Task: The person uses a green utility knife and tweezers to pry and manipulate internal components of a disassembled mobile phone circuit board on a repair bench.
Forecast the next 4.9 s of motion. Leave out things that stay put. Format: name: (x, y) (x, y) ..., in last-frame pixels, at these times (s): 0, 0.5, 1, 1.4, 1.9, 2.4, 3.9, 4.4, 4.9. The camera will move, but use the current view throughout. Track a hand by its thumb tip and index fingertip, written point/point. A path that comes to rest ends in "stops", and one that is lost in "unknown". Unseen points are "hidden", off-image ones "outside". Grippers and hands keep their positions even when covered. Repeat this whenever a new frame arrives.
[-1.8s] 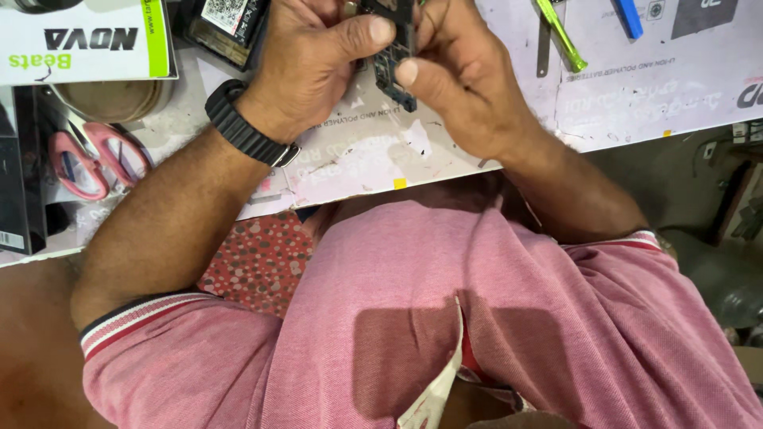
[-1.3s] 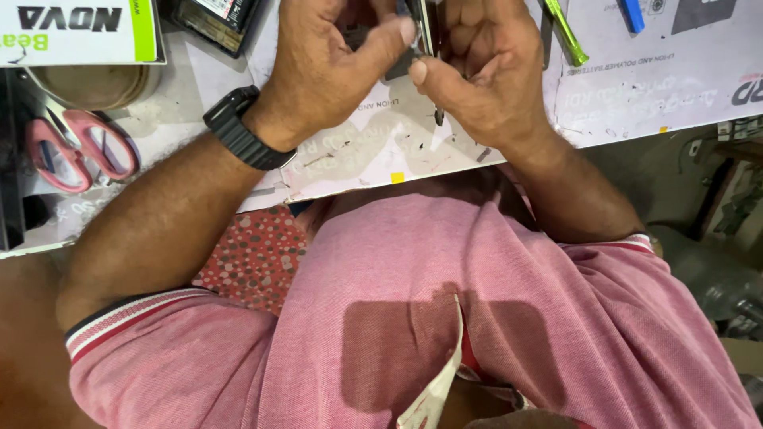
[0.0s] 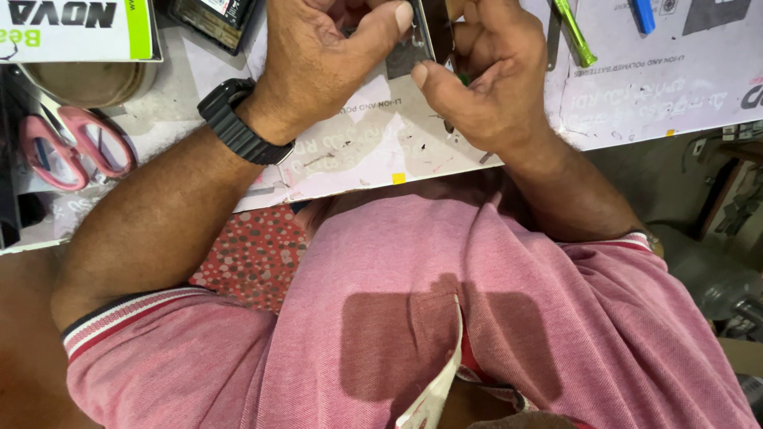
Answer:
blue phone circuit board: (427, 24) (432, 30) (457, 52) (450, 54) (451, 52) (422, 21) (397, 18) (399, 22) (403, 18)
left hand: (400, 8)/(398, 17) (412, 9)/(405, 17) (394, 11)/(388, 31) (408, 14)/(388, 29) (413, 20)/(389, 35) (423, 68)/outside (389, 49)/(403, 27) (409, 47)/(405, 15) (406, 46)/(412, 22)
right hand: (417, 64)/outside (430, 61)/outside outside/(435, 16) (463, 12)/(420, 36) (467, 14)/(430, 42) (443, 41)/(432, 28) unknown

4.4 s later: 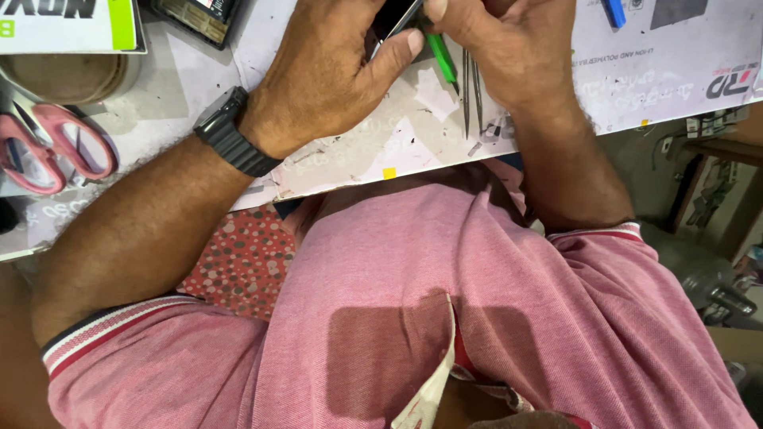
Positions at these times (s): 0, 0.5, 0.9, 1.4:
left hand: (407, 45)/(403, 13) (405, 44)/(412, 20) (401, 45)/(408, 19) outside/(394, 19)
right hand: outside/(456, 20) (438, 12)/(485, 49) (436, 5)/(472, 40) (459, 46)/(479, 1)

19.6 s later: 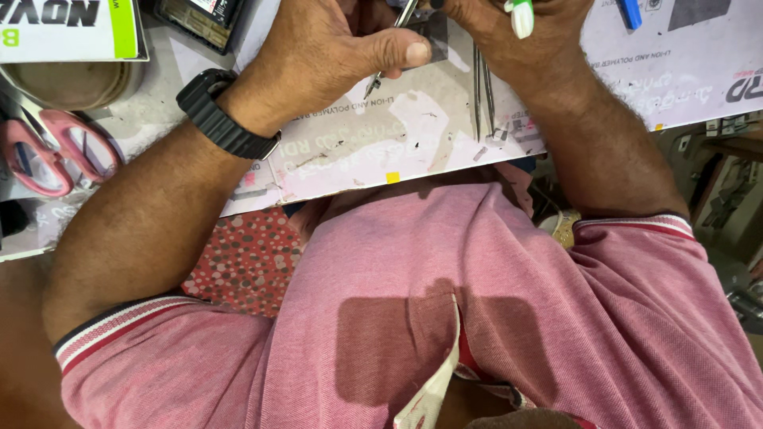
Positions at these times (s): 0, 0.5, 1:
blue phone circuit board: (398, 30) (398, 27) (407, 10)
left hand: (425, 52)/(407, 25) (425, 49)/(410, 22) (426, 32)/outside

